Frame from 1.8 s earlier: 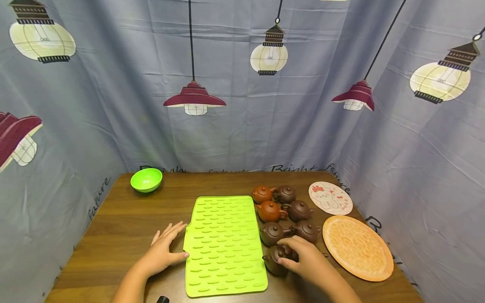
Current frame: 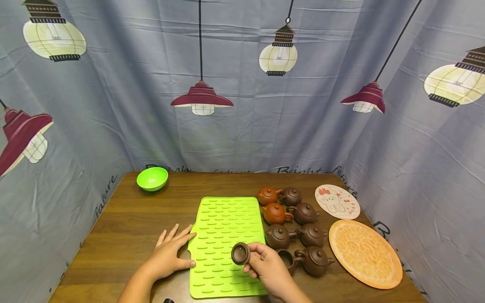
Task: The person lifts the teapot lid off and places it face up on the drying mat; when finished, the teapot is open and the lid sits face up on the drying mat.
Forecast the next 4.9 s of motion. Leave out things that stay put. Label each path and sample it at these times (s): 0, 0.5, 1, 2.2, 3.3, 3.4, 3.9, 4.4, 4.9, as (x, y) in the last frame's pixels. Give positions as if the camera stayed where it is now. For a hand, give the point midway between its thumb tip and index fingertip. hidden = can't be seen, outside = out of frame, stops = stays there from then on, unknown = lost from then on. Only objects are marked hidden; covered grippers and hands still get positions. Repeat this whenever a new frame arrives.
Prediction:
dark brown teapot lid: (240, 253) (220, 260) (212, 267) (210, 271) stops
right hand: (246, 254) (228, 260) (219, 268) (217, 277) (300, 251) (308, 252) (324, 255) stops

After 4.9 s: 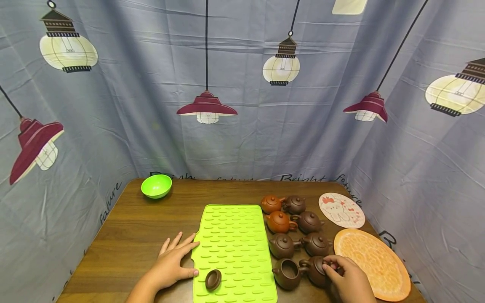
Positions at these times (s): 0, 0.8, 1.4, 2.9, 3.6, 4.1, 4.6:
dark brown teapot lid: (324, 265) (310, 254) (287, 259) (241, 279) (250, 278) stops
right hand: (328, 266) (319, 258) (290, 259) (249, 284) (259, 268) (288, 237) (289, 241)

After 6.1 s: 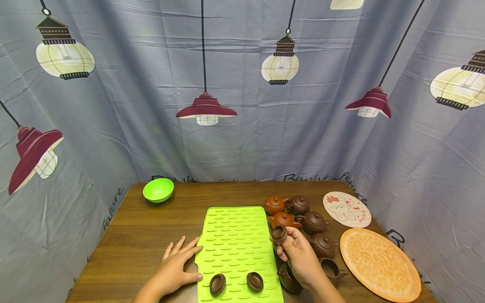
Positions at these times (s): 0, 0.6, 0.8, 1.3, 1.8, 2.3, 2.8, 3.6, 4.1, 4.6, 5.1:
small dark brown teapot lid: (279, 234) (271, 238) (259, 239) (229, 245) (218, 253) (217, 255) (223, 253) stops
right hand: (284, 234) (271, 237) (260, 238) (229, 246) (221, 258) (224, 261) (236, 254) (291, 235) (324, 232) (330, 240) (331, 240)

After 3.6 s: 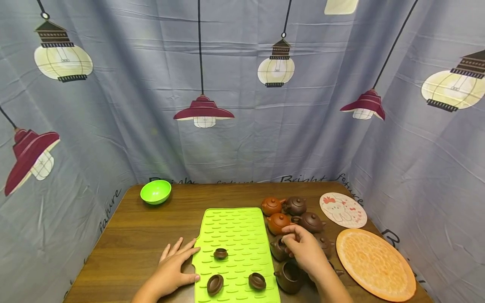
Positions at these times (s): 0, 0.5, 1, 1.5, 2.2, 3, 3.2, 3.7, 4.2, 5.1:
small dark brown teapot lid: (320, 242) (320, 242) (320, 242) (320, 242) (322, 239) (332, 233) (330, 230) (308, 226) (278, 229) (251, 244)
right hand: (288, 235) (320, 232) (326, 240) (327, 241) (331, 238) (337, 236) (333, 233) (310, 228) (279, 229) (255, 247)

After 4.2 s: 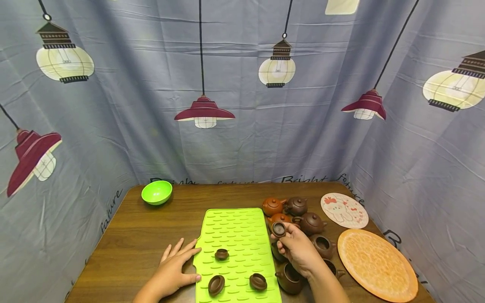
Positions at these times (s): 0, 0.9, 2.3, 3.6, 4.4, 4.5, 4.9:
small dark brown teapot lid: (279, 229) (252, 245) (254, 255) stops
right hand: (280, 230) (256, 248) (261, 244) (287, 219) (291, 218) stops

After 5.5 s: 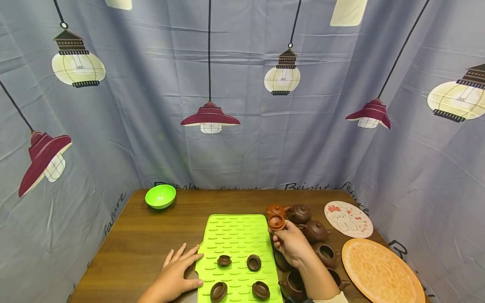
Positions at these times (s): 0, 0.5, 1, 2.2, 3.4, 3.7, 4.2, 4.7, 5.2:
orange-red teapot lid: (276, 222) (249, 224) (231, 230) (224, 239) stops
right hand: (277, 226) (252, 229) (233, 236) (237, 237) (311, 223) (323, 222) (327, 229) stops

